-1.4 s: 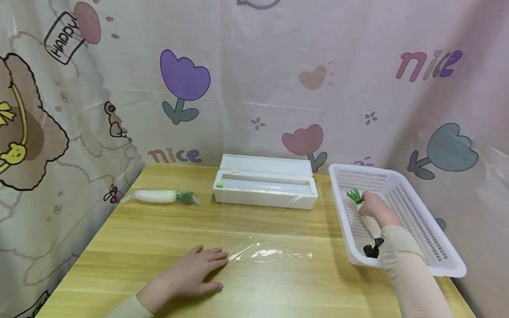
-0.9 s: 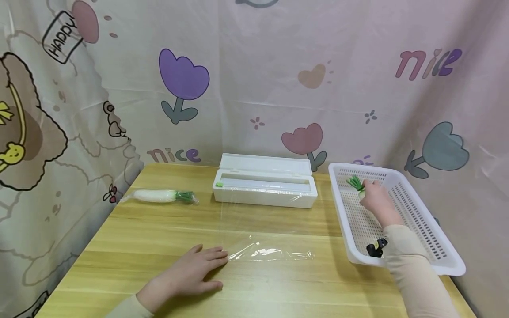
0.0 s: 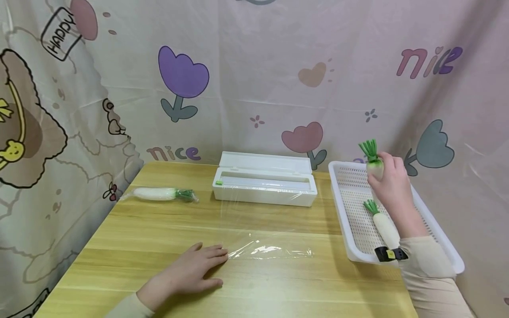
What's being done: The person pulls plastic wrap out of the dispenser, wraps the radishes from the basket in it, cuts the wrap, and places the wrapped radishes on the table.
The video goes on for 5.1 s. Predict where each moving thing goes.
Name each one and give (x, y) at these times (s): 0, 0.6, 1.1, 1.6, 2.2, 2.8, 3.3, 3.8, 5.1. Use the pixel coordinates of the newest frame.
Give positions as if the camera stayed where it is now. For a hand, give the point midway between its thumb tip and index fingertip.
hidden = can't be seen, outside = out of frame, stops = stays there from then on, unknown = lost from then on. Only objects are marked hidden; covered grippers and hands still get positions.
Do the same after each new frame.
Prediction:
white radish with green leaves: (377, 172) (350, 179) (304, 201) (265, 218) (260, 228) stops
right hand: (374, 165) (345, 175) (295, 199) (255, 220) (244, 229) (242, 229) (246, 232) (276, 236) (302, 261)

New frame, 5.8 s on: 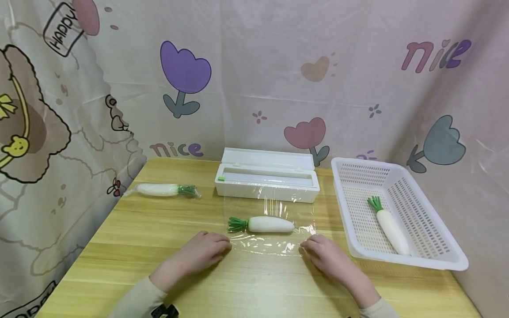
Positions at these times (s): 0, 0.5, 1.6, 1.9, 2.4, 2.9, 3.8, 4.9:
clear plastic wrap sheet: (268, 223) (268, 221) (268, 213) (268, 209) stops
left hand: (221, 255) (226, 243) (223, 232) (224, 229) (226, 220) (228, 213) (226, 212) (221, 211)
right hand: (301, 252) (301, 251) (302, 239) (303, 232) (301, 221) (299, 216) (301, 222) (303, 218)

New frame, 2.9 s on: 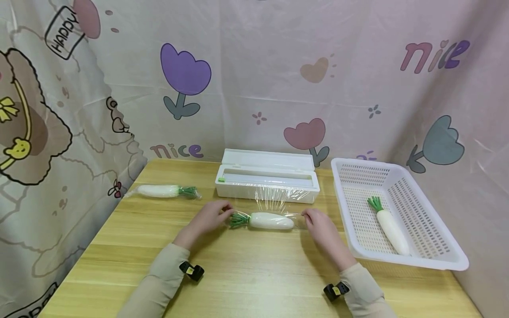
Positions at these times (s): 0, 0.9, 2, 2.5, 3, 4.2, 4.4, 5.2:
white radish with green leaves: (264, 221) (263, 220) (263, 220) (263, 220) (263, 220) (264, 212) (264, 210) (264, 205)
left hand: (228, 214) (226, 212) (222, 212) (225, 200) (248, 222) (252, 213) (252, 210) (251, 203)
right hand: (299, 217) (301, 222) (303, 219) (295, 212) (274, 224) (275, 218) (274, 218) (274, 214)

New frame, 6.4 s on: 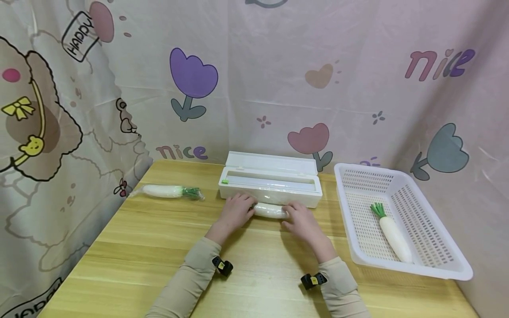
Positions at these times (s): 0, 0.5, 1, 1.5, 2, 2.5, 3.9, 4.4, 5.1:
left hand: (251, 208) (252, 209) (247, 204) (227, 187) (218, 180) stops
right hand: (279, 217) (278, 218) (280, 213) (285, 205) (270, 187) (243, 175) (219, 183) (223, 184) (225, 183)

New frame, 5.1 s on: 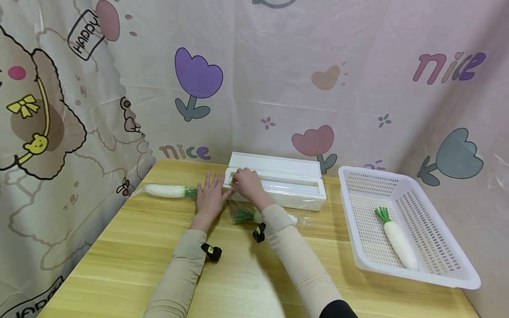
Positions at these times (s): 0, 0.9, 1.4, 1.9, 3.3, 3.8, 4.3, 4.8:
clear plastic wrap sheet: (284, 210) (284, 210) (284, 210) (284, 210) (284, 210) (273, 211) stops
small green slide cutter: (231, 185) (252, 186) (273, 188) (300, 190) hidden hidden hidden hidden
right hand: (227, 183) (248, 187) (268, 190) (297, 192) (316, 188) (303, 194) (303, 194) (305, 198)

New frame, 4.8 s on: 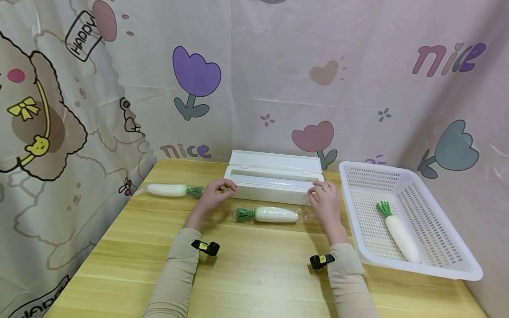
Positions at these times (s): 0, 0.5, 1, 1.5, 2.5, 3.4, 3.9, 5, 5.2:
white radish with green leaves: (268, 215) (268, 215) (268, 215) (268, 215) (268, 215) (269, 215) (268, 215) (269, 204) (268, 204)
clear plastic wrap sheet: (271, 205) (271, 207) (271, 214) (271, 218) (271, 218) (271, 216) (270, 216) (270, 204) (269, 204)
left hand: (228, 192) (227, 195) (225, 210) (224, 222) (225, 212) (238, 215) (236, 215) (230, 198) (229, 198)
right hand: (305, 194) (307, 201) (307, 219) (303, 231) (307, 225) (294, 218) (293, 224) (296, 213) (296, 210)

